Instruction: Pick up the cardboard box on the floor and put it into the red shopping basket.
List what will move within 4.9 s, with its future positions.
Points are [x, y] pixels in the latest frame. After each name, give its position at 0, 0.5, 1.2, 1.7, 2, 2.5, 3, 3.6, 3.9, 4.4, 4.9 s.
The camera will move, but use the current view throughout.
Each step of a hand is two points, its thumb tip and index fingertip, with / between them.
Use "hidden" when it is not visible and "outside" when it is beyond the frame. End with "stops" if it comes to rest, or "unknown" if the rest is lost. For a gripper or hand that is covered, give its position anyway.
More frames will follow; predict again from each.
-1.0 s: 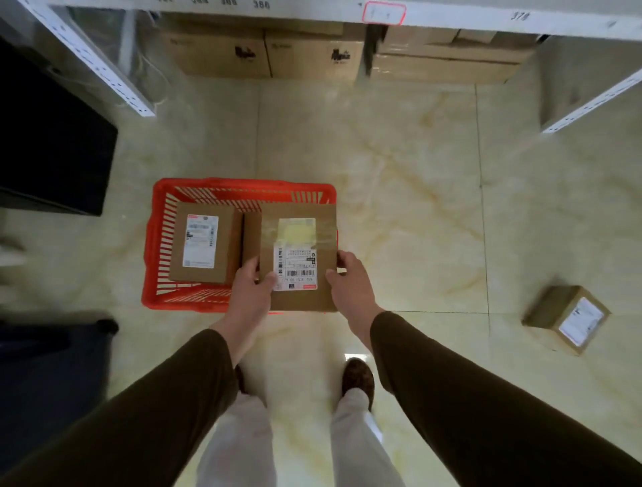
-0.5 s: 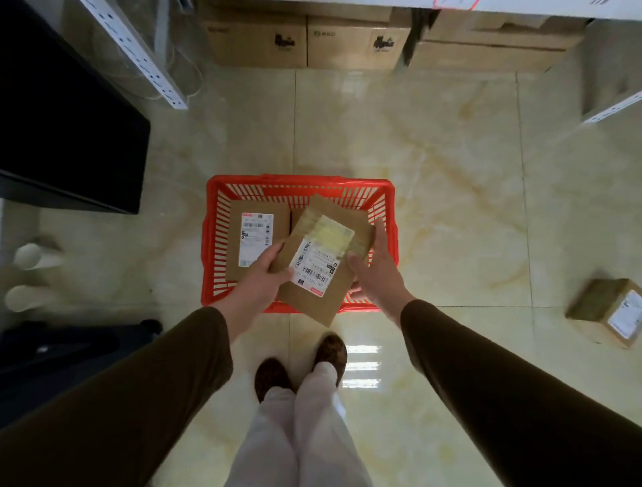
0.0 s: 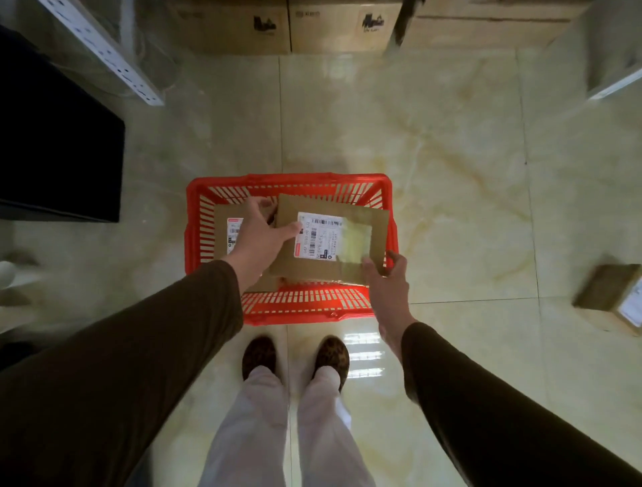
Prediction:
cardboard box with white label and yellow patch: [329, 241] [337, 238] [303, 249] stops
left hand: [299, 224]/[277, 202] [304, 217]/[315, 192] [286, 221]/[304, 198] [285, 225]/[300, 196] [299, 236]/[307, 195] [444, 276]/[449, 229] [618, 344]/[612, 300] outside outside outside/[640, 285] outside/[641, 288]
right hand: [366, 257]/[381, 253] [353, 264]/[386, 258] [328, 281]/[326, 287] [325, 286]/[329, 286] [352, 278]/[359, 275] [522, 313]/[522, 302] outside outside outside outside outside

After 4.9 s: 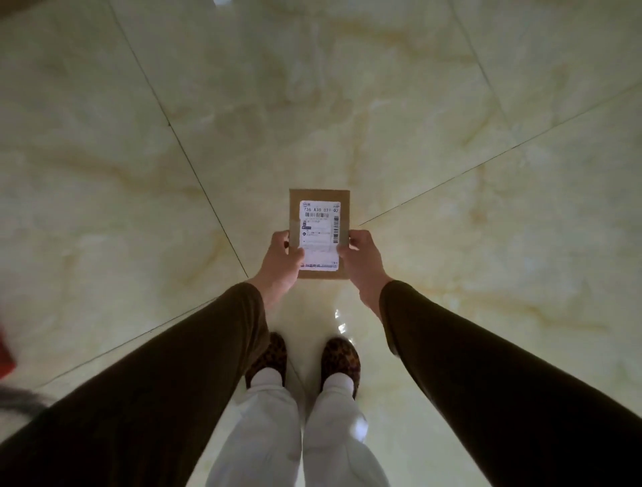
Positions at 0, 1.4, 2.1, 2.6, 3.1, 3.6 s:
small cardboard box with white label: [319, 234] outside outside outside outside outside
left hand: [300, 251]/[292, 235] outside outside outside outside outside
right hand: [343, 247]/[342, 240] outside outside outside outside outside

